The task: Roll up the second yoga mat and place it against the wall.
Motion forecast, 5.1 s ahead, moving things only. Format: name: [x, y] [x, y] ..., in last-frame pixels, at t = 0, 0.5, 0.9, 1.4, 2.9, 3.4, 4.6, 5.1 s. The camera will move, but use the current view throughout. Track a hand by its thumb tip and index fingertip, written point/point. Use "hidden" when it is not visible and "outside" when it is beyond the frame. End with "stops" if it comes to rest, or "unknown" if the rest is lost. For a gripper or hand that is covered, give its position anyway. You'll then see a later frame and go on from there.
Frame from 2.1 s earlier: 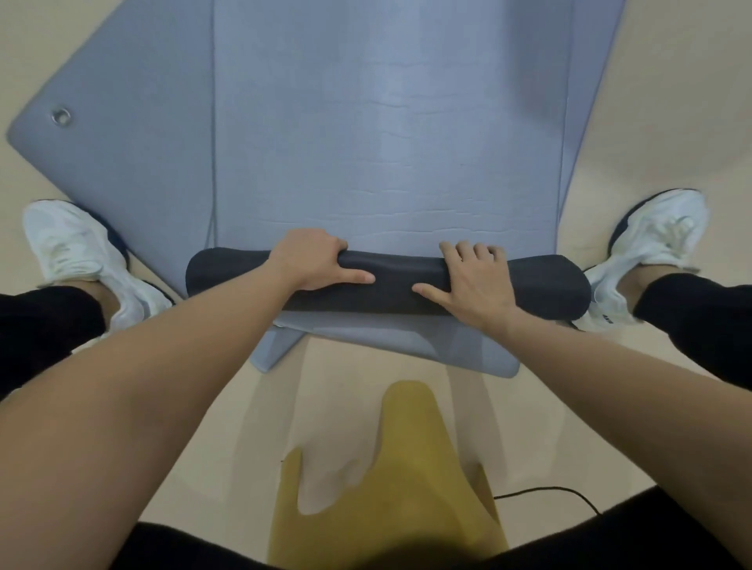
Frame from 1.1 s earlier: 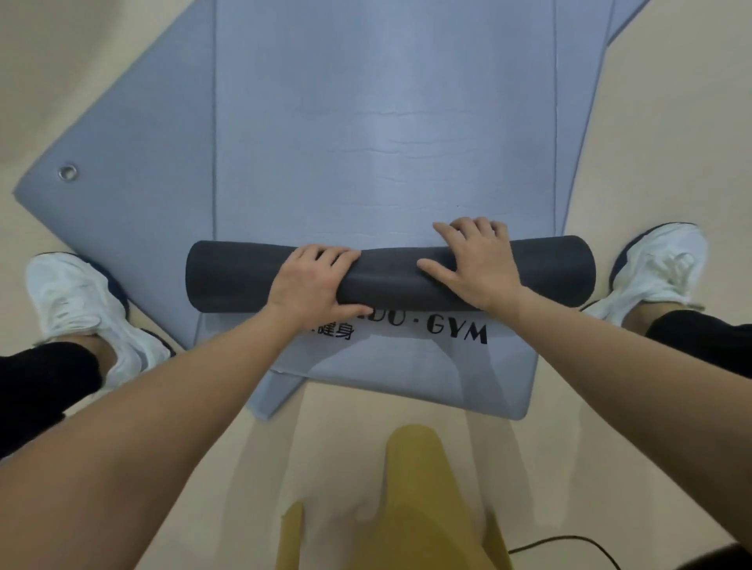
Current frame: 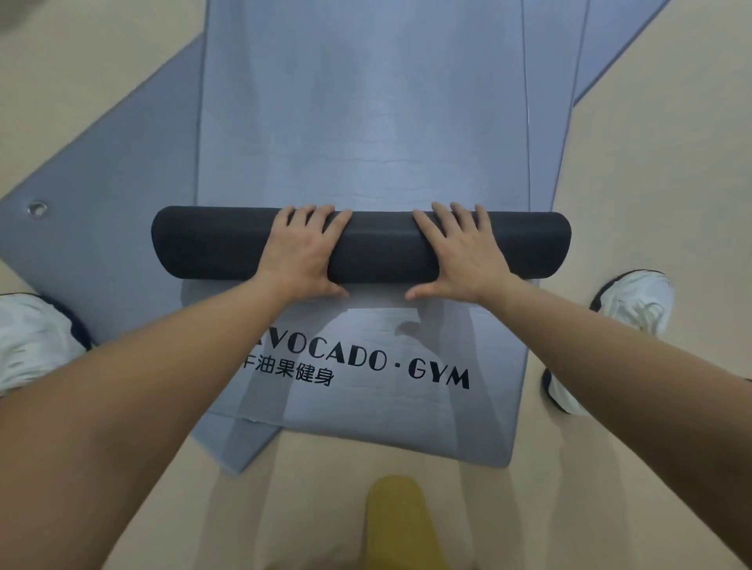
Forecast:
blue-gray yoga mat with black underside: [376, 241] [375, 241] [365, 372] [364, 377] [365, 269] [371, 230] [373, 338] [374, 305]
left hand: [347, 297]/[339, 210] [353, 285]/[333, 218] [334, 427]/[323, 358] [352, 441]/[338, 355] [345, 324]/[328, 232] [359, 260]/[345, 202] [375, 360]/[342, 306] [370, 272]/[353, 253]
right hand: [404, 292]/[422, 214] [411, 279]/[432, 218] [404, 421]/[419, 355] [400, 403]/[401, 335] [392, 276]/[416, 229] [410, 281]/[420, 203] [415, 336]/[430, 298] [395, 356]/[409, 282]

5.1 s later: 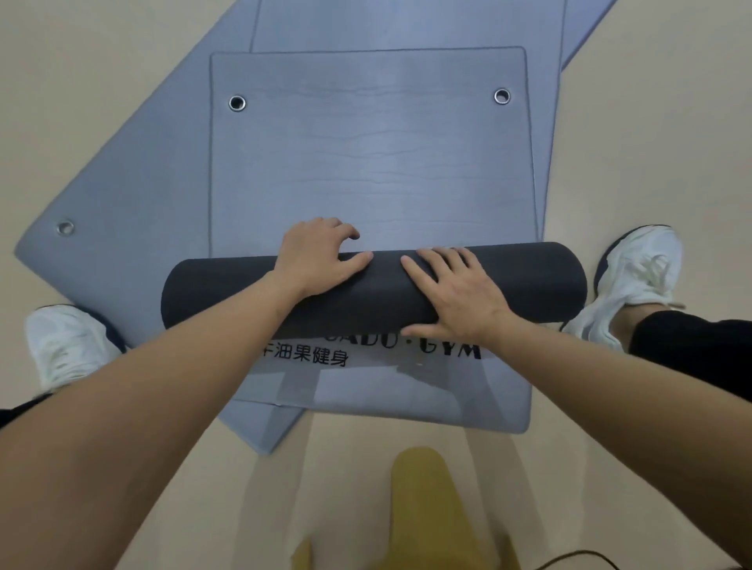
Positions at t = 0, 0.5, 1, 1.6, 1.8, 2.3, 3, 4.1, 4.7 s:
blue-gray yoga mat with black underside: [378, 282] [376, 248] [381, 209] [380, 304] [380, 355] [378, 343] [373, 292] [380, 205] [323, 219]
left hand: [371, 250]/[354, 236] [372, 291]/[349, 218] [368, 243]/[356, 179] [365, 326]/[353, 285] [365, 381]/[353, 334] [378, 368]/[354, 313] [369, 253]/[348, 244] [382, 240]/[366, 165] [408, 298]/[369, 230]
right hand: [403, 329]/[410, 258] [399, 253]/[401, 196] [433, 261]/[436, 167] [435, 334]/[428, 265] [437, 387]/[428, 313] [434, 357]/[416, 295] [430, 328]/[432, 261] [502, 201]/[536, 162] [464, 274]/[479, 270]

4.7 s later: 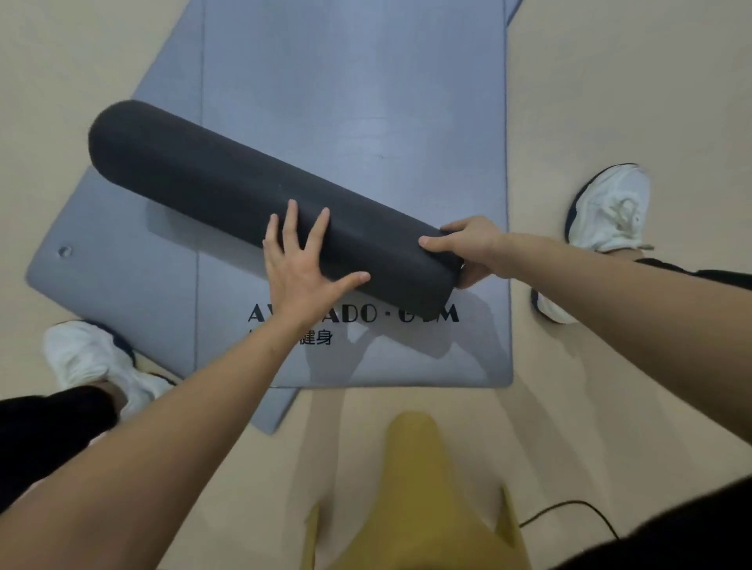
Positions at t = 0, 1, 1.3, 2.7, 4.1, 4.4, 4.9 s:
blue-gray yoga mat with black underside: [276, 206] [299, 153] [300, 145] [303, 60] outside outside outside
left hand: [367, 269]/[323, 211] [399, 260]/[343, 230] [370, 249]/[307, 216] outside unknown
right hand: [417, 240]/[438, 235] [415, 225]/[416, 207] [389, 209]/[395, 196] outside unknown

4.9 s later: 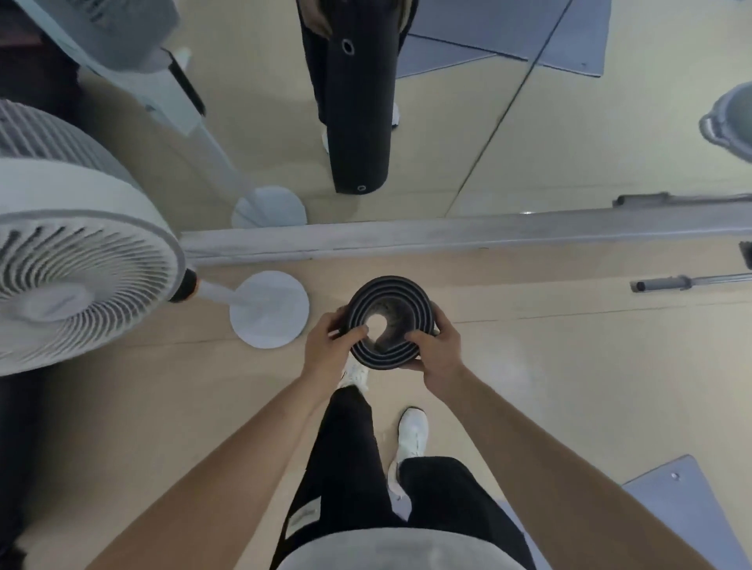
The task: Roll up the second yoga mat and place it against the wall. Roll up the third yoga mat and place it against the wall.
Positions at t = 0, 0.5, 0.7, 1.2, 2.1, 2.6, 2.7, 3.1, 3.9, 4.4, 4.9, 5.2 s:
blue-gray yoga mat with black underside: [389, 322] [353, 265] [344, 250] [334, 247] [343, 254] [343, 254] [343, 254] hidden hidden hidden hidden hidden
blue-gray yoga mat with black underside: [676, 517] [676, 517] [676, 517] [676, 517] [676, 517] [676, 517] [676, 517] [676, 517] [676, 517] [676, 517] outside outside
left hand: [363, 333]/[352, 321] [321, 246]/[314, 245] [313, 233]/[307, 231] [315, 242]/[298, 216] [439, 505]/[449, 501] outside outside outside outside outside outside outside
right hand: [407, 346]/[411, 305] [352, 260]/[362, 234] [348, 246]/[358, 220] [348, 228]/[365, 223] [439, 569]/[439, 551] outside outside outside outside outside outside outside

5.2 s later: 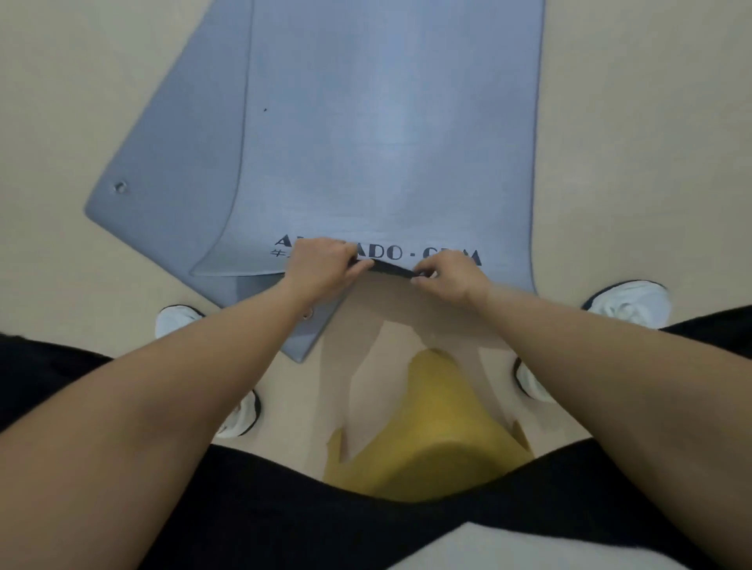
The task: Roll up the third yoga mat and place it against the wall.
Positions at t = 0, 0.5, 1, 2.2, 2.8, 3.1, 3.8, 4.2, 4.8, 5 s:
blue-gray yoga mat with black underside: [382, 123] outside [405, 5] [410, 246] [412, 265] [409, 264] [409, 250] [413, 231] [403, 204] [402, 193]
left hand: [371, 259]/[343, 262] [351, 150]/[299, 183] [393, 125]/[328, 157] [386, 264]/[371, 208] [389, 266]/[360, 252] [383, 257]/[360, 245] [394, 255]/[381, 204] [397, 206]/[380, 185] [388, 212]/[380, 162] [393, 199]/[384, 133]
right hand: [416, 279]/[416, 275] [434, 144]/[461, 163] [484, 122]/[517, 146] [427, 260]/[448, 219] [443, 262]/[476, 247] [435, 251]/[475, 240] [437, 200]/[465, 197] [432, 237]/[458, 185] [429, 170]/[447, 151] [428, 139]/[450, 115]

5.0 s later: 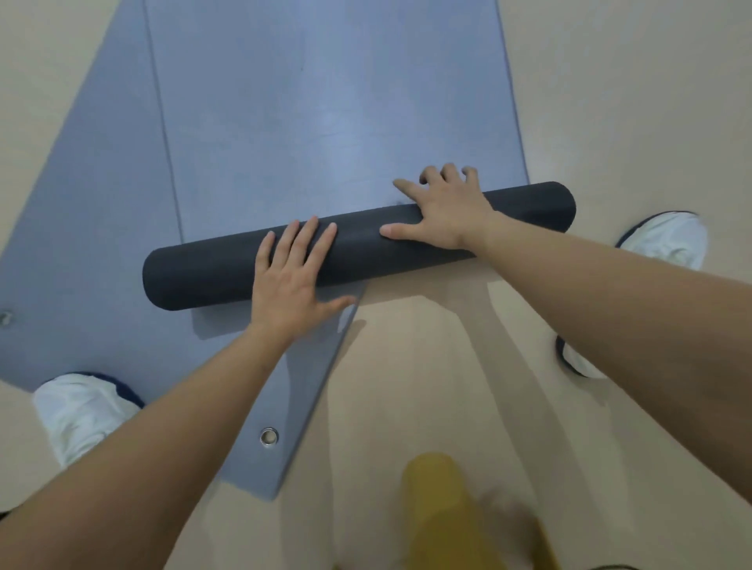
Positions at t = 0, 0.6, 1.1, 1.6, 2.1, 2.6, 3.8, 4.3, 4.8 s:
blue-gray yoga mat with black underside: [362, 241] [358, 206] [364, 329] [370, 374] [368, 350] [368, 330] [357, 230] [371, 271] [385, 347]
left hand: [352, 297]/[326, 223] [346, 251]/[324, 182] [347, 376]/[333, 312] [357, 416]/[330, 359] [354, 364]/[331, 319] [342, 314]/[320, 295] [349, 270]/[326, 199] [361, 304]/[338, 250] [375, 379]/[358, 320]
right hand: [382, 227]/[402, 184] [400, 244]/[396, 167] [417, 371]/[407, 299] [425, 407]/[411, 342] [411, 351]/[428, 304] [406, 376]/[411, 308] [407, 277]/[407, 186] [424, 301]/[415, 234] [424, 368]/[418, 328]

